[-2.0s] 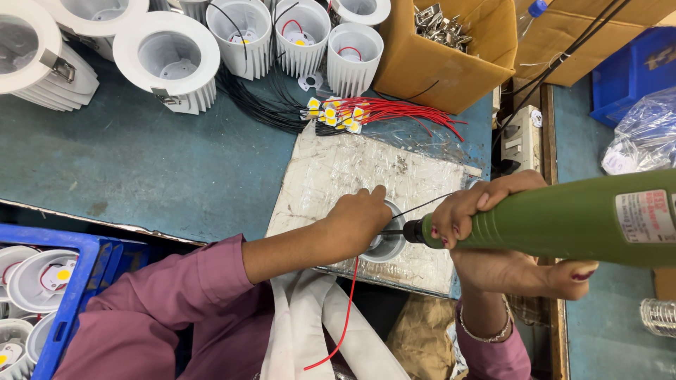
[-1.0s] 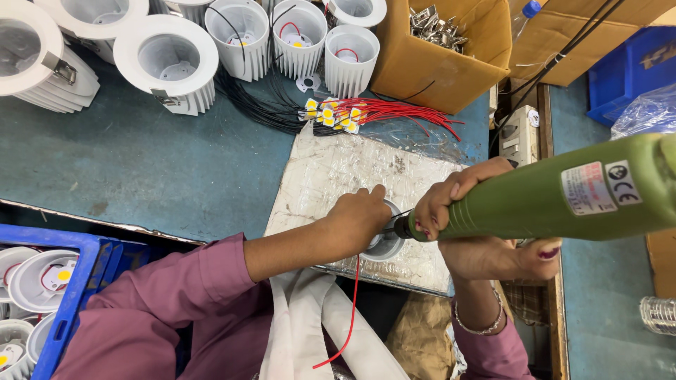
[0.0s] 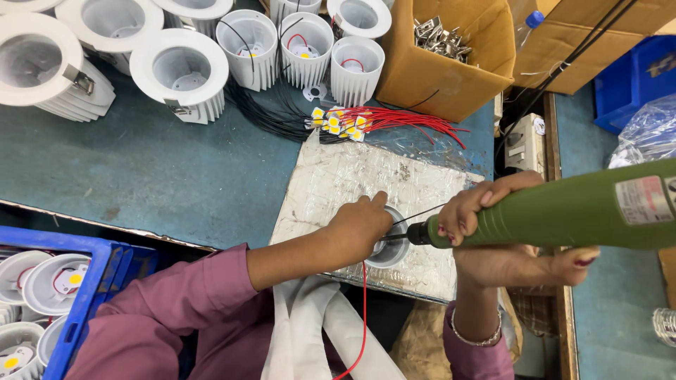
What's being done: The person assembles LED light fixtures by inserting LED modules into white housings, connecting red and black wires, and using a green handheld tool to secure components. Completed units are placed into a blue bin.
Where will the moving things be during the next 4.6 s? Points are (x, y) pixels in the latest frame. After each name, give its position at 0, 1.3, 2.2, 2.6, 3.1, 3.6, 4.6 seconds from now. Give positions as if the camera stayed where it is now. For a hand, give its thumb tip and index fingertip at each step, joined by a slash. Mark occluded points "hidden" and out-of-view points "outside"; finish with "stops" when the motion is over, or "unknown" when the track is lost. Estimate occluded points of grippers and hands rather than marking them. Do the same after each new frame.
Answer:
green electric screwdriver: (549, 214) (538, 191) (508, 192) (550, 195) (668, 318) outside outside
white finned LED housing with red and black wires: (384, 240) (378, 233) (378, 233) (378, 237) (377, 242) (373, 253) (368, 230)
left hand: (369, 238)/(376, 232) (374, 270)/(376, 197) (374, 268)/(376, 198) (376, 270)/(377, 203) (372, 270)/(373, 208) (351, 275)/(385, 227) (359, 214)/(368, 195)
right hand: (599, 278)/(494, 204) (600, 252)/(479, 199) (436, 190)/(468, 184) (456, 183)/(478, 179) outside/(670, 269) (393, 269)/(401, 248) (476, 237)/(469, 218)

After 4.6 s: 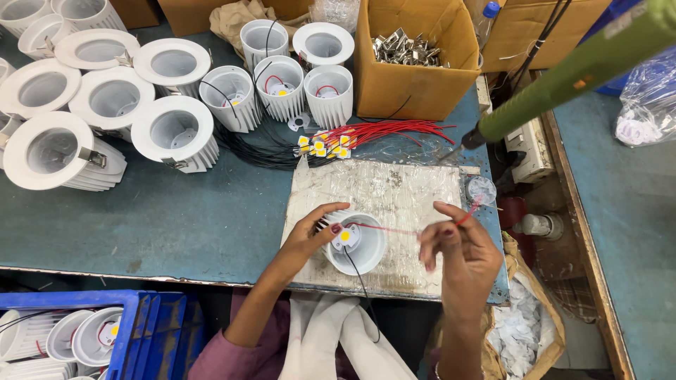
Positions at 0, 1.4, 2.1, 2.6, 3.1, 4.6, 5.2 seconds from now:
white finned LED housing with red and black wires: (353, 242) (349, 243) (354, 250) (358, 254) (361, 256) (342, 249) (336, 248)
left hand: (339, 228)/(350, 209) (346, 240)/(347, 213) (368, 269)/(349, 217) (363, 284)/(342, 217) (370, 294)/(337, 219) (306, 224)/(301, 216) (262, 168)/(252, 167)
right hand: (448, 231)/(440, 214) (350, 237)/(355, 234) (371, 264)/(369, 248) (374, 268)/(376, 257) (381, 277)/(375, 264) (373, 254)/(378, 247) (357, 236)/(352, 219)

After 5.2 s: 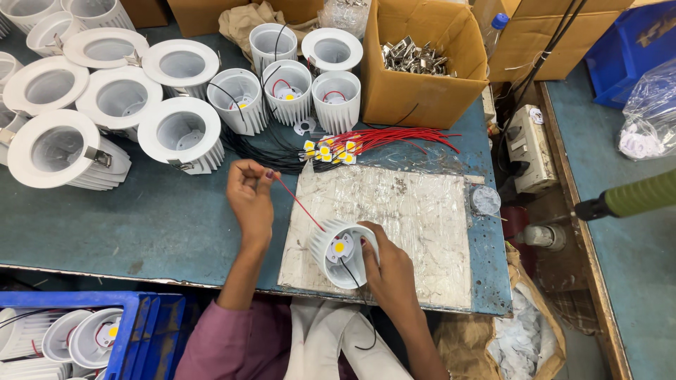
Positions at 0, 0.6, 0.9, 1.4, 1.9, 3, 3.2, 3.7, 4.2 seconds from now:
white finned LED housing with red and black wires: (344, 253) (350, 264) (356, 262) (347, 280) (349, 266) stops
left hand: (270, 172)/(260, 170) (262, 168)/(249, 169) (313, 211)/(329, 204) (297, 201)/(314, 211) (302, 191)/(320, 198) (305, 208)/(318, 211) (305, 209)/(318, 212) (307, 207)/(319, 213) (302, 210)/(318, 213)
right hand: (365, 242)/(361, 224) (372, 256)/(371, 240) (378, 256)/(377, 243) (373, 274)/(371, 255) (361, 262)/(372, 239) (351, 266)/(351, 256) (355, 263)/(354, 253) (345, 259)/(354, 255) (351, 258)/(352, 251)

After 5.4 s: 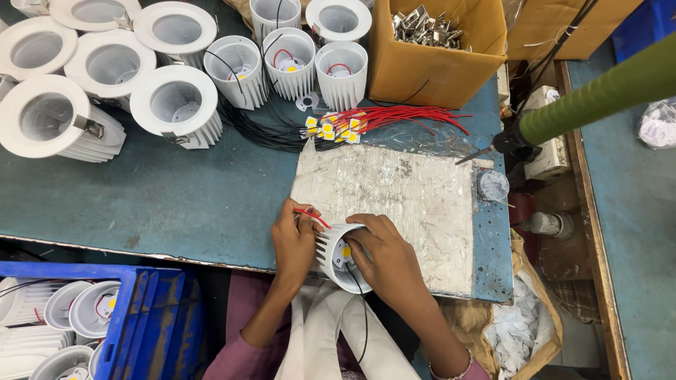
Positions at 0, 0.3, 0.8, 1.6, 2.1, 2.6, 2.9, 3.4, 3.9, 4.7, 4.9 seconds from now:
white finned LED housing with red and black wires: (346, 256) (346, 256) (357, 259) (362, 259) (363, 258) (363, 261) (366, 265) (366, 263) (368, 267) (359, 263) (357, 271)
left hand: (306, 212)/(308, 213) (308, 206)/(308, 206) (340, 241)/(335, 225) (343, 251)/(343, 224) (341, 253)/(343, 223) (348, 264)/(349, 228) (364, 283)/(347, 223) (363, 286)/(347, 227) (358, 281)/(343, 220) (351, 261)/(364, 225) (359, 268)/(365, 237)
right hand: (351, 246)/(347, 235) (364, 250)/(348, 237) (384, 250)/(367, 241) (398, 288)/(391, 281) (400, 284)/(399, 290) (374, 274)/(380, 279) (370, 271)/(380, 270) (368, 278)/(377, 270) (414, 238)/(407, 230) (366, 219)/(361, 221) (365, 217)/(360, 221)

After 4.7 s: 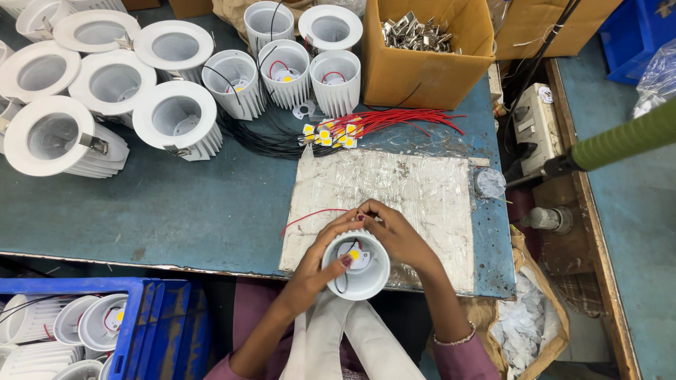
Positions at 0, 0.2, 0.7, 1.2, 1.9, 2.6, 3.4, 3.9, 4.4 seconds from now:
white finned LED housing with red and black wires: (356, 263) (355, 272) (350, 277) (345, 282) (346, 290) (342, 277) stops
left hand: (347, 262)/(359, 226) (356, 268)/(361, 237) (348, 278)/(355, 248) (333, 284)/(352, 255) (331, 299)/(351, 270) (324, 284)/(344, 243) (323, 266)/(328, 238) (327, 260)/(326, 243) (344, 262)/(330, 245)
right hand: (362, 221)/(357, 222) (361, 219)/(357, 223) (396, 189)/(389, 192) (357, 220)/(352, 222) (358, 229)/(348, 206) (356, 226)/(367, 201) (356, 226)/(364, 206) (359, 225)/(369, 207) (362, 225)/(371, 209)

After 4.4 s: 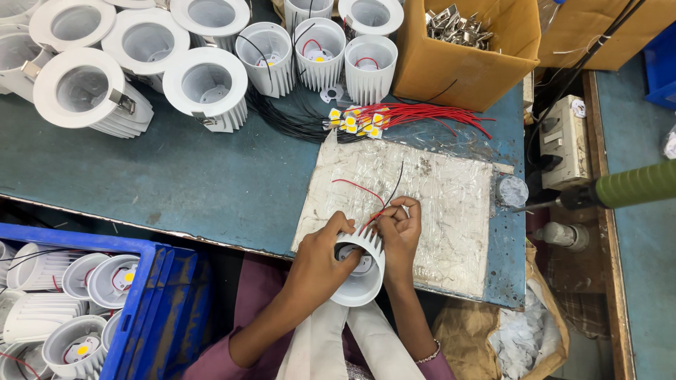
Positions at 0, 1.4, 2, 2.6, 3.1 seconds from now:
left hand: (361, 252)/(349, 233) (334, 259)/(350, 229) (339, 252)/(346, 236) (334, 251)/(336, 235) (344, 246)/(340, 231)
right hand: (381, 217)/(392, 202) (384, 217)/(402, 202) (388, 223)/(385, 216) (385, 210)/(375, 223) (389, 211)/(378, 225)

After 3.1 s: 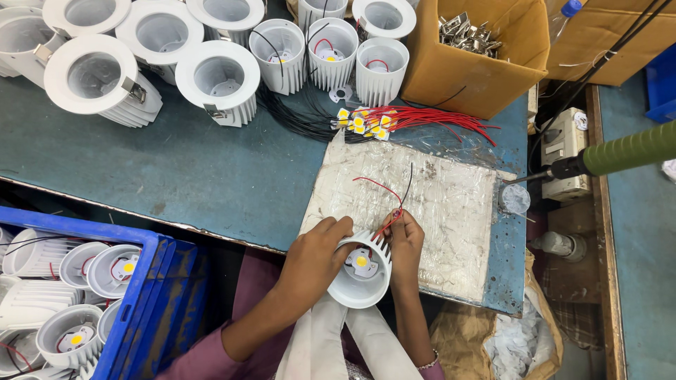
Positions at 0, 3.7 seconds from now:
white finned LED housing with red and black wires: (359, 269) (79, 335)
left hand: (351, 247)/(348, 232) outside
right hand: (395, 215)/(384, 228) (348, 231)/(343, 232)

